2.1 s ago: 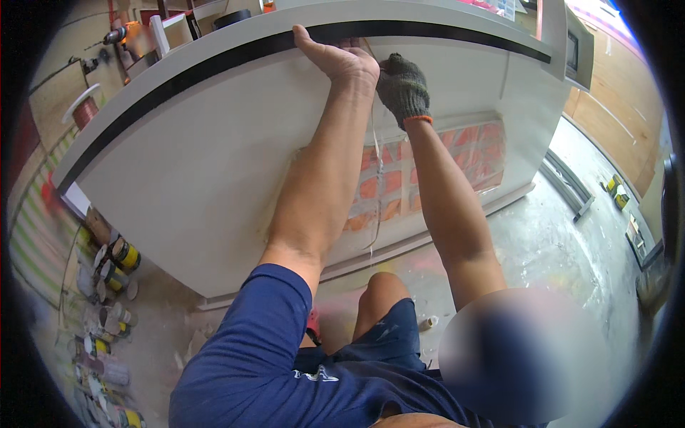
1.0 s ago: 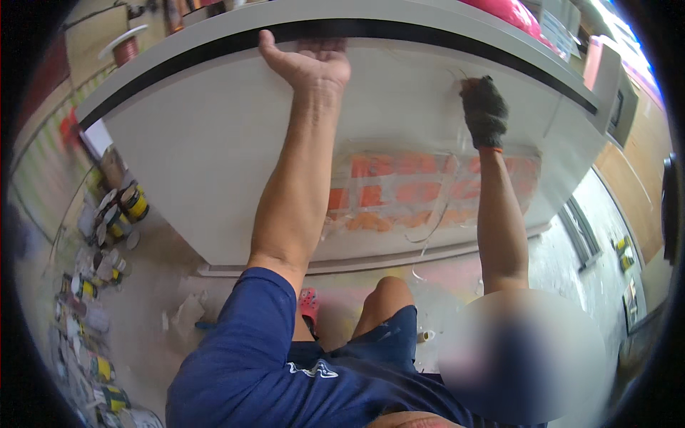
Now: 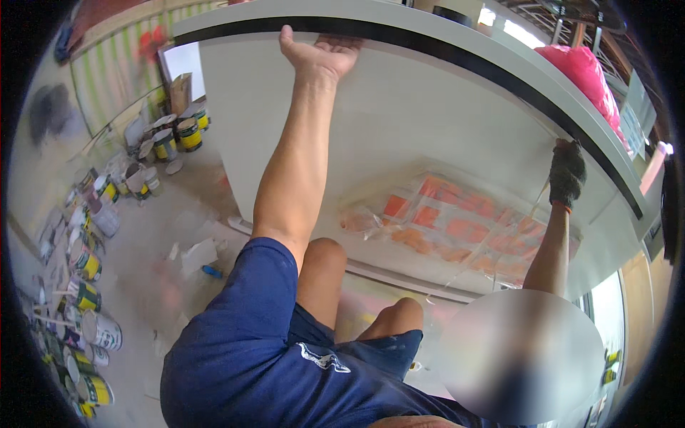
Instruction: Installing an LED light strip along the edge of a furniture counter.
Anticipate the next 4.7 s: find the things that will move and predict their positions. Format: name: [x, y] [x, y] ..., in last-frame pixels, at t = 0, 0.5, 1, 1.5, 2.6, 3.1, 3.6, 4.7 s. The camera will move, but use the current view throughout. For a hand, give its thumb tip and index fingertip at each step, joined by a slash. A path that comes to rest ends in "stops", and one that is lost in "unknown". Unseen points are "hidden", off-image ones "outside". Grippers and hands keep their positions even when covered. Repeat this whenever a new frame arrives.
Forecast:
thin LED light strip with white backing: [552, 166] [552, 166] [555, 170] [548, 178] [468, 194] [460, 196] [454, 198] [447, 151]
small white and yellow glue bottle: [415, 366] [415, 366] [415, 366] [415, 366] [415, 366] [415, 366] hidden [520, 133]
left hand: [283, 29]/[331, 18] [246, 23]/[275, 6] [317, 24]/[358, 16] [377, 33]/[421, 35] [445, 38]/[479, 50] unknown
right hand: [559, 144]/[562, 141] [560, 143]/[564, 141] [560, 147]/[565, 141] [554, 144]/[558, 147] [459, 219]/[486, 208] [424, 403]/[434, 407] [408, 368]/[425, 371] [517, 139]/[518, 129]

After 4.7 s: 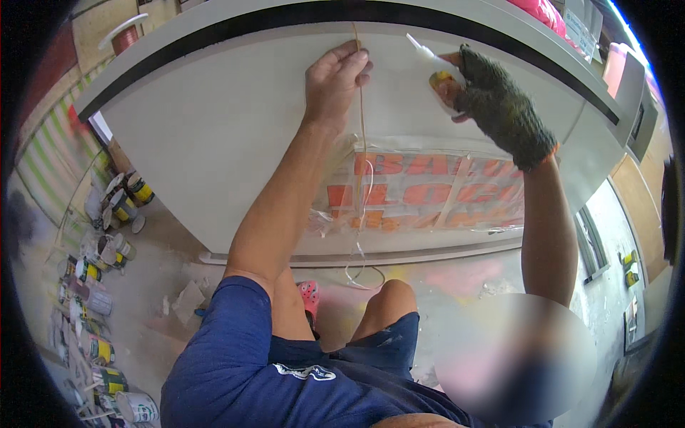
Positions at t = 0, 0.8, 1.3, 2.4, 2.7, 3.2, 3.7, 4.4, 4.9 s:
thin LED light strip with white backing: [362, 128] [360, 121] [361, 125] [353, 130] [357, 129] [374, 128] [375, 129] [375, 150] [360, 150]
small white and yellow glue bottle: [443, 77] [401, 52] [393, 40] [378, 37] [388, 38] [407, 34] [419, 43] [438, 315] [431, 357]
left hand: [361, 55]/[362, 47] [345, 42]/[353, 40] [345, 42]/[355, 40] [334, 45]/[345, 44] [342, 44]/[353, 43] [353, 42]/[365, 41] [358, 41]/[369, 42] [347, 40]/[357, 37] [344, 37]/[351, 37]
right hand: [440, 86]/[440, 71] [393, 47]/[416, 51] [395, 39]/[414, 38] [388, 31]/[411, 33] [406, 35]/[416, 30] [425, 28]/[432, 27] [424, 36]/[446, 38] [437, 344]/[444, 344] [426, 353]/[434, 355]

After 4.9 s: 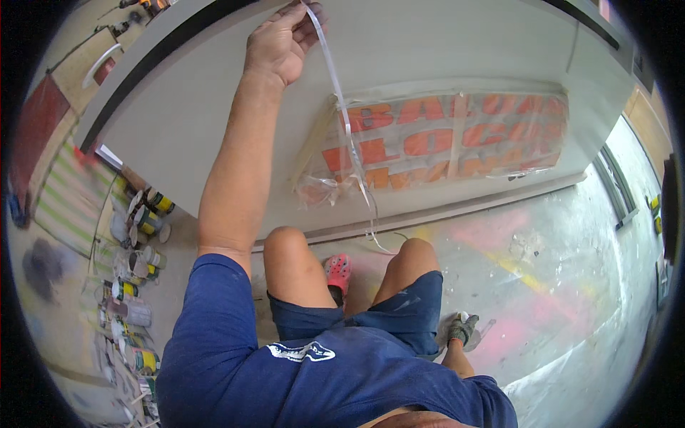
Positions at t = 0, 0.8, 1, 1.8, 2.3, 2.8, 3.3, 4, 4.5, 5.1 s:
thin LED light strip with white backing: [344, 109] [351, 109] [356, 102] [472, 43] [482, 13] outside outside [488, 64] [482, 60] [481, 59]
left hand: [297, 6]/[306, 5] [304, 5]/[308, 3] [305, 6]/[307, 4] [317, 2]/outside [321, 6]/outside [316, 7]/[316, 6] [286, 6]/outside outside outside outside
right hand: [459, 315]/[468, 316] [342, 143]/[363, 140] [356, 142]/[369, 142] [474, 50]/[480, 53] [489, 17]/[495, 22] outside/[491, 1] outside outside stops

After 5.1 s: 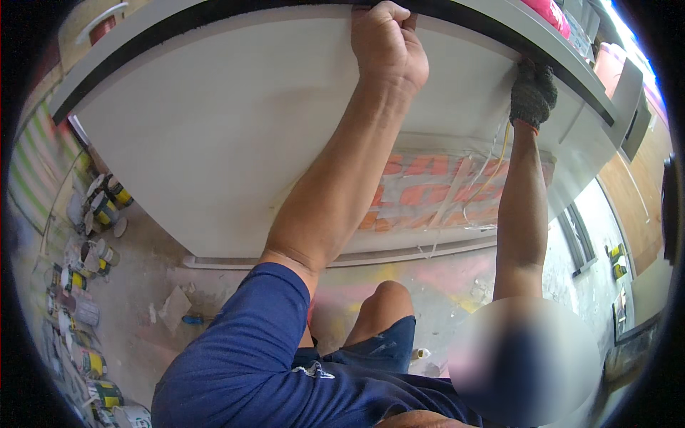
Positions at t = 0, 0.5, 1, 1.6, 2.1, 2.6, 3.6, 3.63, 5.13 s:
thin LED light strip with white backing: [507, 131] [506, 133] [508, 125] [512, 129] [508, 130] [511, 135] [510, 140] [514, 142] [483, 193]
left hand: [400, 11]/outside [376, 4]/outside outside [205, 11]/outside outside outside [476, 4]/[481, 0] [480, 6]/[484, 3] [526, 26]/[509, 14]
right hand: [522, 62]/[527, 56] [524, 59]/[527, 54] [525, 63]/[531, 52] [523, 62]/[529, 52] [523, 60]/[527, 55] [525, 61]/[530, 52] [536, 70]/[538, 67] [538, 71]/[539, 69] [524, 64]/[530, 64]

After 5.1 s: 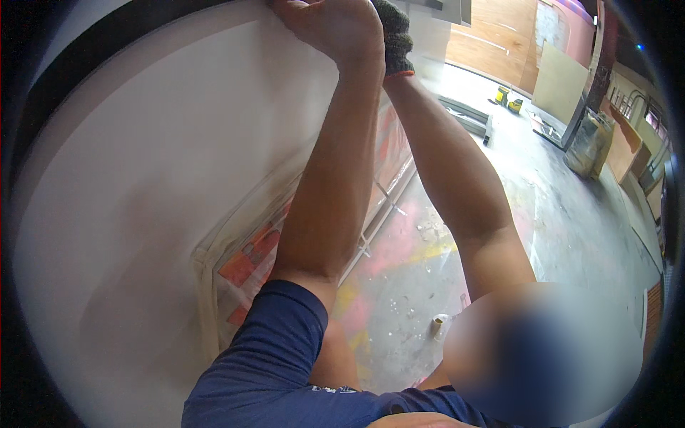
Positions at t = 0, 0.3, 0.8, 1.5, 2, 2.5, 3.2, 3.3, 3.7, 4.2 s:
thin LED light strip with white backing: [380, 182] [379, 184] [354, 171] [361, 216] [359, 217] [340, 182] [311, 150] [312, 147] [314, 146] [327, 96]
left hand: outside outside outside outside outside/[258, 2] outside outside outside outside [101, 90]/[157, 37]
right hand: [330, 14]/[336, 9] [333, 15]/[339, 10] [370, 45]/[369, 35] [425, 231]/[436, 206] [403, 297]/[412, 267] [402, 295]/[410, 267] [406, 295]/[413, 266] [408, 294]/[414, 265] [405, 292]/[412, 264] [412, 81]/[337, 77]

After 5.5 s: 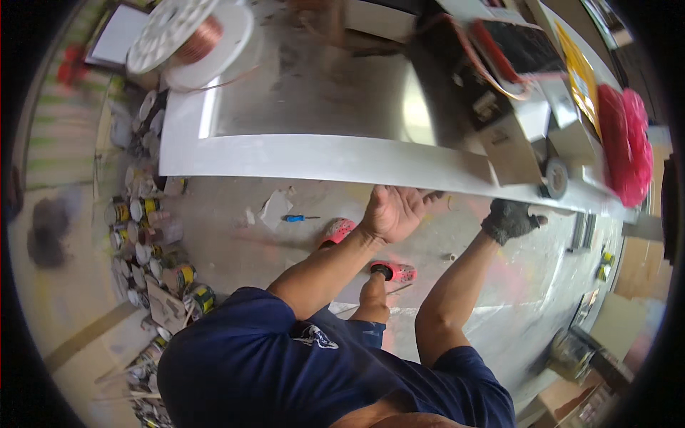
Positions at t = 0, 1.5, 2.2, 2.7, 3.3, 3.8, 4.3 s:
thin LED light strip with white backing: [448, 203] [448, 203] [448, 203] [448, 203] [448, 203] [448, 203] [501, 190]
left hand: [377, 190]/[421, 159] [169, 161]/[204, 140] [194, 173]/[249, 127] [264, 162]/[323, 126] [386, 148]/[431, 126] [472, 162]/[507, 147] [526, 182]/[548, 173]
right hand: [544, 225]/[540, 181] [476, 286]/[441, 278] [455, 360]/[434, 345] [470, 363]/[451, 345] [476, 388]/[463, 371] [529, 330]/[522, 320] [551, 211]/[552, 196]

